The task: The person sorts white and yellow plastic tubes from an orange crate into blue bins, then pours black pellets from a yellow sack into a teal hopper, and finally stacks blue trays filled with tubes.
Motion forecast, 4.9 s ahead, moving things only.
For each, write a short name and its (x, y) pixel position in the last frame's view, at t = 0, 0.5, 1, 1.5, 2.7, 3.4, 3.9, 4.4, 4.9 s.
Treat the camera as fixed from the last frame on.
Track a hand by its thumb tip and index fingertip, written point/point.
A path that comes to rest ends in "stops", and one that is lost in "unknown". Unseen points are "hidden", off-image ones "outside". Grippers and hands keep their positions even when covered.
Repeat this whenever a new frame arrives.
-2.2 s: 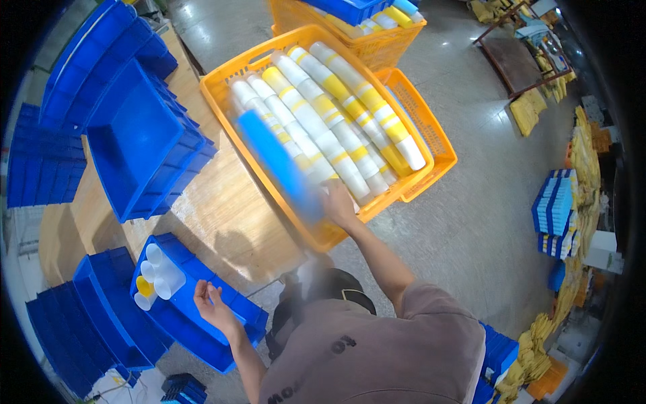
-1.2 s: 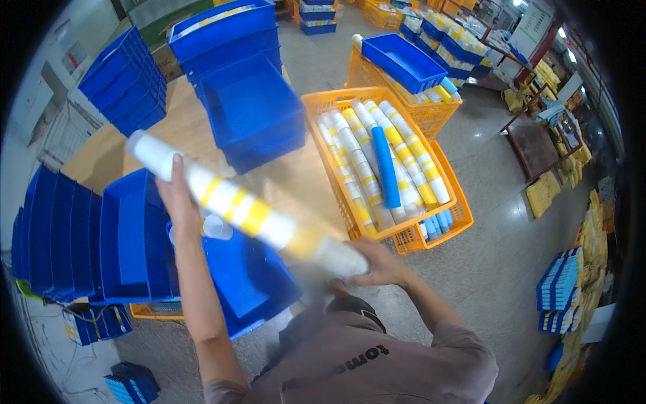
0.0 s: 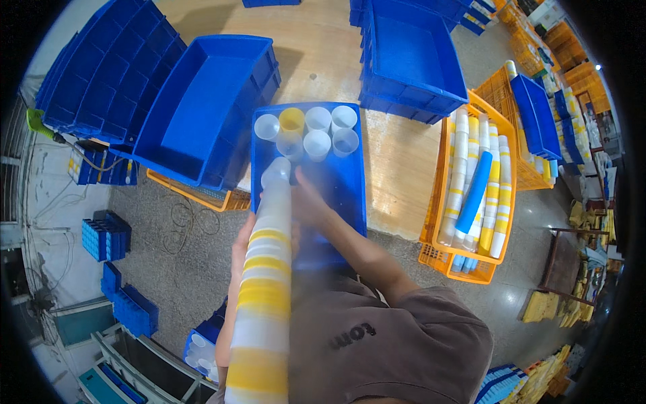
long white and yellow tube stack: (265, 278) (281, 283) (252, 279) (267, 294) (326, 274) (316, 269) (306, 261) (304, 310) (272, 323)
left hand: (248, 211)/(284, 212) (282, 198)/(310, 212) (248, 198)/(270, 213) (263, 227)/(284, 244) (293, 238)/(303, 236) (310, 253)/(323, 250) (298, 255)/(311, 252) (275, 292)/(292, 288) (266, 291)/(284, 296)
right hand: (294, 171)/(268, 185) (337, 182)/(304, 194) (278, 182)/(264, 191) (289, 197)/(278, 201) (293, 200)/(280, 214) (319, 247)/(317, 230) (301, 254)/(305, 229) (292, 251)/(279, 258) (305, 287)/(288, 270)

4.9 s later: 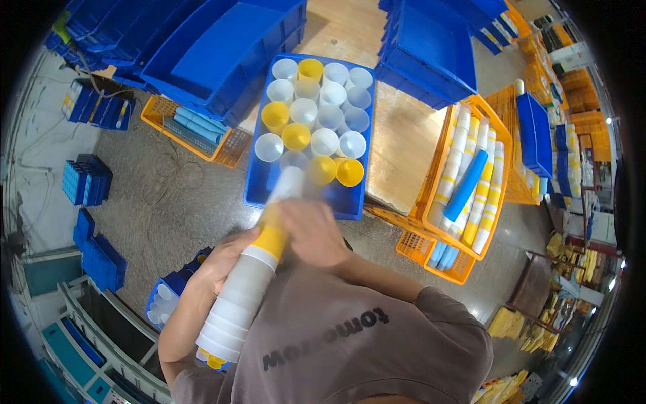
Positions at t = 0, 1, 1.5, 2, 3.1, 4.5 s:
long white and yellow tube stack: (250, 273) (246, 250) (239, 259) (240, 241) (255, 202) (241, 206)
blue plastic bin: (311, 136) (311, 136) (311, 136) (311, 136) (311, 136) (185, 334)
left hand: (255, 227)/(271, 239) (249, 207)/(269, 218) (240, 216)/(257, 221) (238, 215)/(259, 222) (232, 219)/(253, 206) (206, 371)/(206, 382)
right hand: (294, 233)/(282, 208) (346, 218)/(365, 192) (284, 213)/(269, 189) (296, 209)/(297, 178) (269, 227)/(265, 182) (254, 224)/(242, 186)

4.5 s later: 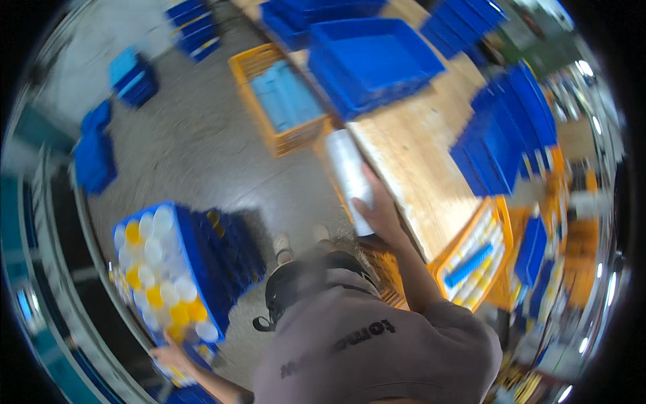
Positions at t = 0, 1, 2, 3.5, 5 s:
long white and yellow tube stack: (351, 180) (403, 128) (418, 140) (431, 140) hidden
blue plastic bin: (492, 149) (457, 159) (420, 155) stops
short yellow and clear tube stack: hidden (513, 127) (513, 127) (513, 127) (486, 160)
left hand: (161, 327)/(153, 338) (402, 111)/(405, 129) (416, 134)/(420, 126) (411, 126)/(430, 122) (506, 216)/(519, 222)
right hand: (353, 200)/(364, 165) (431, 196)/(432, 192) (442, 142)/(430, 129) (434, 145)/(428, 143) (451, 184)/(467, 182)

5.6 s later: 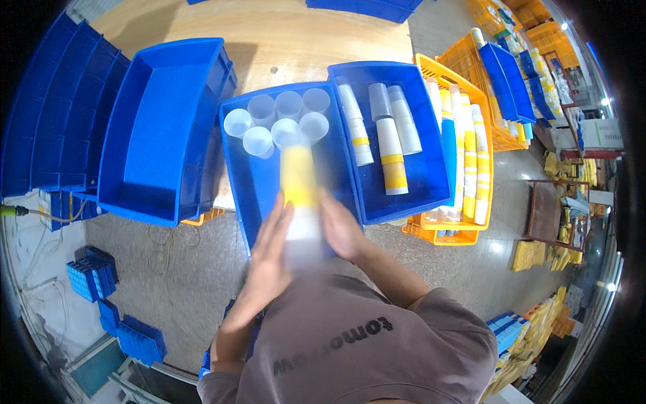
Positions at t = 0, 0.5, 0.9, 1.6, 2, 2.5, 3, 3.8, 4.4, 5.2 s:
short yellow and clear tube stack: (300, 202) (258, 238) (275, 222) (249, 208) hidden hidden hidden hidden hidden hidden
short white and yellow tube stack: (392, 157) (392, 157) (392, 157) (392, 157) (391, 160) (297, 250) (277, 269) (312, 228) hidden hidden
white tube stack with yellow band: (355, 125) (355, 125) (355, 125) (355, 125) (355, 125) (355, 125) (355, 125) (353, 123) (330, 223) (297, 325)
left hand: (294, 253)/(291, 206) (239, 265)/(238, 239) (247, 242)/(249, 220) (227, 221)/(228, 199) (331, 200)/(320, 175) (285, 282)/(279, 253) (261, 285)/(257, 271) (285, 243)/(289, 224) (317, 226)/(293, 199) (285, 316)/(301, 301)
right hand: (323, 193)/(302, 186) (283, 179)/(261, 187) (297, 177)/(277, 182) (358, 166)/(360, 155) (385, 161)/(397, 147) (310, 188)/(280, 205) (290, 220)/(275, 231) (346, 112)/(356, 92) (336, 196)/(330, 168) (315, 297)/(292, 291)

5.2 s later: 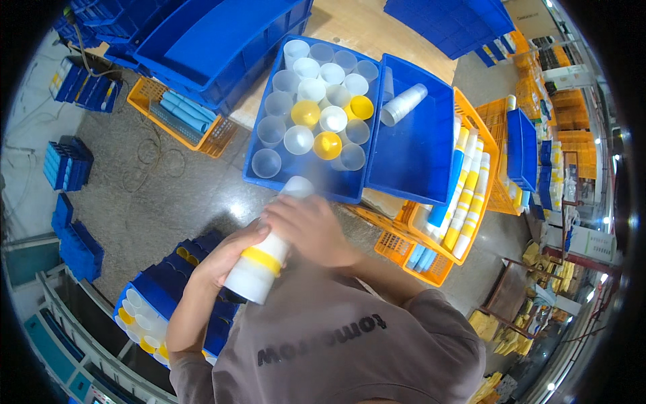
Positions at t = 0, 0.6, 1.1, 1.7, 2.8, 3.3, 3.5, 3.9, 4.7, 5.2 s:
blue plastic bin: (315, 119) (315, 119) (315, 119) (315, 119) (282, 158) (156, 335) (161, 342) (156, 360) hidden hidden
blue plastic bin: (412, 129) (412, 129) (412, 129) (412, 129) (412, 129) (412, 129) (412, 129) (412, 129) (394, 139) (343, 116)
white tube stack with yellow band: (268, 244) (288, 224) (255, 231) (305, 236) (378, 132) (295, 164) (268, 181) (260, 221) (387, 157) (303, 144)
short white tube stack: (404, 105) (404, 105) (404, 105) (404, 105) (404, 105) (404, 105) (404, 105) (404, 105) (422, 128) (364, 144)
translucent plastic tube: (388, 84) (388, 84) (388, 84) (388, 84) (388, 84) (388, 84) (388, 84) (388, 84) (406, 97) (342, 110)
left hand: (260, 227)/(278, 228) (278, 212)/(293, 223) (246, 240)/(254, 234) (293, 248)/(292, 230) (249, 209)/(253, 214) (196, 383)/(196, 379) (193, 384)/(195, 376) (256, 269)/(234, 243) (370, 148)/(387, 144) (294, 138)/(294, 126)
right hand: (294, 229)/(277, 208) (316, 189)/(312, 158) (321, 185)/(313, 178) (323, 203)/(311, 176) (366, 147)/(380, 116) (292, 188)/(301, 144) (265, 207)/(270, 162) (270, 233)/(269, 195) (399, 105)/(412, 105) (326, 132)/(342, 128)

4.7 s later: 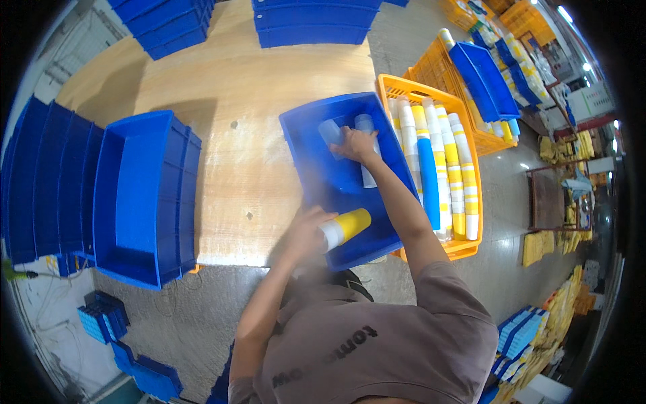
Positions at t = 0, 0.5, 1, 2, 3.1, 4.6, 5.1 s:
blue plastic bin: (348, 180) (284, 205) stops
white tube stack with yellow band: (341, 229) (261, 268) (255, 162) hidden hidden hidden hidden
short white tube stack: (368, 154) (317, 217) (312, 233) (299, 220) (247, 221) hidden hidden
translucent plastic tube: (332, 137) (274, 216) (297, 132) stops
left hand: (322, 228)/(334, 215) (251, 265)/(244, 257) (238, 164)/(235, 159) (266, 221)/(264, 182) (224, 244)/(226, 224) (276, 193)/(274, 194) (252, 242)/(232, 236)
right hand: (331, 146)/(346, 133) (277, 230)/(291, 212) (304, 149)/(291, 158) (294, 198)/(286, 205) (265, 184)/(247, 193) outside outside

